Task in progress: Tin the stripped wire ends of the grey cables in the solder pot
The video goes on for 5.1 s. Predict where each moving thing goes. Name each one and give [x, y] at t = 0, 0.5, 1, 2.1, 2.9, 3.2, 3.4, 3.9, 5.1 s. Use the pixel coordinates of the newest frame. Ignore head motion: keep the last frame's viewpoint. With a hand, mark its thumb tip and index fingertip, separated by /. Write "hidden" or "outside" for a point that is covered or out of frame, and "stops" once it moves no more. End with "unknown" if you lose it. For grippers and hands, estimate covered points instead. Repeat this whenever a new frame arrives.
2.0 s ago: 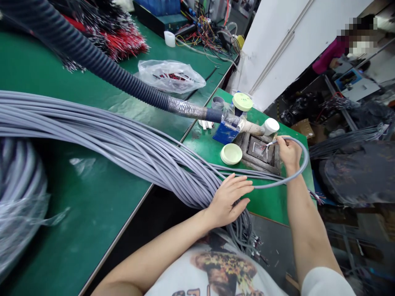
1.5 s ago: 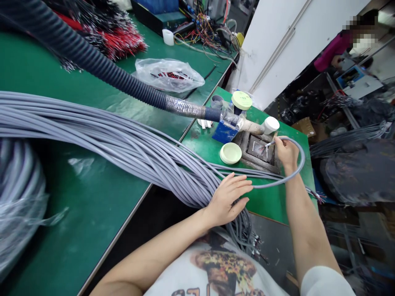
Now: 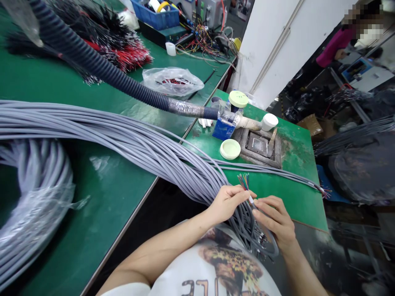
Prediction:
grey cable with stripped wire ends: [268, 230] [272, 239] hidden hidden hidden hidden hidden hidden hidden
grey cable with stripped wire ends: [272, 172] [272, 172] [282, 176] [267, 214] [261, 205] [261, 201] [260, 195] stops
left hand: [251, 193]/[255, 200] [259, 199]/[263, 198] [256, 178]/[253, 174] [261, 196]/[263, 198] [251, 184]/[248, 188] [257, 191]/[251, 194] [256, 192]/[250, 194] [252, 192]/[251, 191] [246, 187]/[244, 180]
right hand: [260, 220]/[255, 214] [266, 228]/[263, 221] [280, 249]/[273, 240] [263, 215]/[250, 213] [258, 206]/[249, 209] [257, 196]/[255, 200] [259, 190]/[256, 194] [258, 191]/[257, 192] [255, 193]/[256, 195]

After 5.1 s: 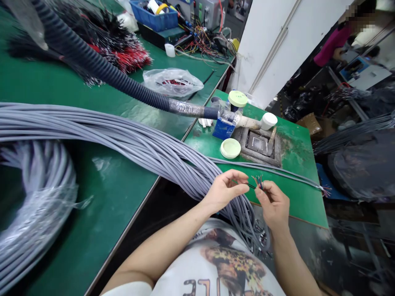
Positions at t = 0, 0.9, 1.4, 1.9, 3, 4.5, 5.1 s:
grey cable with stripped wire ends: [262, 191] [271, 234] [270, 231] [279, 192] [287, 186] [275, 189] [287, 186]
left hand: [247, 184]/[245, 178] [225, 166]/[224, 176] [242, 186]/[238, 188] [231, 182]/[230, 181] stops
right hand: [256, 190]/[257, 192] [260, 189]/[260, 190] [255, 184]/[256, 187] [240, 144]/[244, 149] [268, 142]/[271, 147] [237, 145]/[239, 147] [265, 140]/[270, 146]

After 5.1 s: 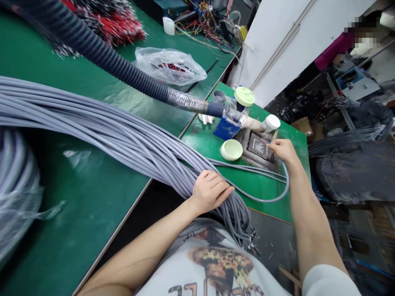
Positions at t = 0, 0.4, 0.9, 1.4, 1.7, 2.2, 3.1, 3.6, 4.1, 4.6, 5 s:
grey cable with stripped wire ends: [285, 193] [282, 190] [286, 196] [288, 227] [288, 239] [267, 226] [247, 233] [248, 235] [243, 235] [244, 237] [241, 235]
left hand: [232, 188]/[229, 189] [231, 189]/[229, 189] [231, 188]/[228, 188] [263, 193]/[258, 181] [264, 187]/[259, 185] [264, 191]/[265, 188] [255, 213]/[256, 215] [255, 214]/[253, 214] [253, 219]/[250, 218] [252, 212]/[249, 211] [247, 210]/[246, 209]
right hand: [267, 145]/[272, 151] [266, 145]/[268, 150] [270, 146]/[273, 152] [265, 178]/[268, 187] [265, 189]/[266, 185] [266, 186]/[273, 172] [274, 175]/[278, 181] [257, 187]/[255, 191] [286, 170]/[281, 179] [258, 177]/[253, 187] [258, 187]/[252, 183]

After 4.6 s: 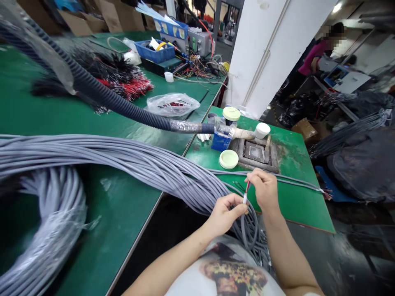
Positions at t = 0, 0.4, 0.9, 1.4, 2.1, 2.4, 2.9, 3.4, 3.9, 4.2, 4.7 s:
grey cable with stripped wire ends: [243, 230] [240, 229] [247, 231] [273, 213] [277, 178] [268, 179] [264, 177] [282, 170] [275, 170] stops
left hand: [248, 207]/[247, 208] [243, 206]/[244, 207] [244, 201]/[247, 202] [260, 184]/[258, 185] [240, 191]/[244, 185] [237, 193]/[242, 188] [237, 194]/[241, 189] stops
right hand: [248, 175]/[246, 184] [250, 183]/[245, 181] [249, 182]/[251, 186] [278, 191]/[269, 188] [256, 146]/[250, 144] [244, 145]/[240, 145] [237, 145]/[234, 145] [267, 141]/[263, 140] stops

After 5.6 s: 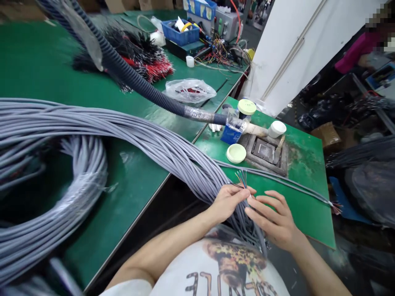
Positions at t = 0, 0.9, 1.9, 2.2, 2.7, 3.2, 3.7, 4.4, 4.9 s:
grey cable with stripped wire ends: [261, 237] [256, 227] [261, 227] [261, 228] [261, 227] [271, 227] [270, 230] [292, 221] [290, 197]
left hand: [250, 190]/[255, 197] [251, 193]/[248, 195] [250, 192]/[246, 195] [250, 191]/[247, 194] [249, 189]/[247, 194] [253, 191]/[252, 196] [254, 184]/[249, 188] [263, 187]/[264, 185] [263, 188]/[265, 182]
right hand: [259, 217]/[247, 212] [248, 211]/[246, 219] [250, 198]/[250, 191] [252, 195]/[248, 188] [250, 192]/[248, 188] [255, 184]/[256, 193] [256, 187]/[255, 195] [262, 171]/[264, 178] [272, 152]/[274, 157]

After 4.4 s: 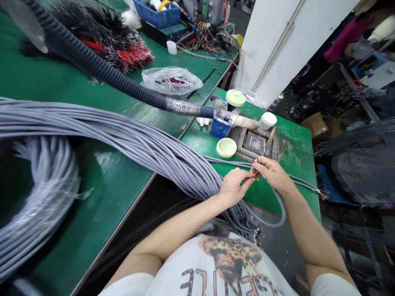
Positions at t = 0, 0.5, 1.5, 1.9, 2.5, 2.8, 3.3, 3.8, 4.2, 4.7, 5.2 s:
grey cable with stripped wire ends: [283, 212] [281, 188] [284, 193] [264, 213] [261, 214] [263, 213] [264, 216] [268, 219] [268, 225] hidden hidden
grey cable with stripped wire ends: [299, 183] [299, 183] [299, 183] [299, 183] [299, 183] [299, 183] [299, 183] [299, 183] [299, 183] [282, 178] [290, 198]
left hand: [254, 181]/[255, 178] [254, 181]/[256, 175] [253, 181]/[256, 179] [248, 177]/[252, 180] [247, 179]/[250, 184] [249, 179]/[252, 185] [251, 182]/[253, 187] [254, 184]/[255, 188] [266, 197]/[264, 205] [258, 176]/[257, 170] [263, 199]/[259, 196]
right hand: [252, 164]/[254, 171] [263, 144]/[266, 149] [260, 145]/[257, 145] [244, 165]/[242, 153] [242, 167]/[239, 154] [243, 168]/[240, 155] [245, 170]/[241, 157] [248, 173]/[244, 159] [267, 222]/[260, 207] [264, 257]/[257, 260] [317, 197]/[303, 187]

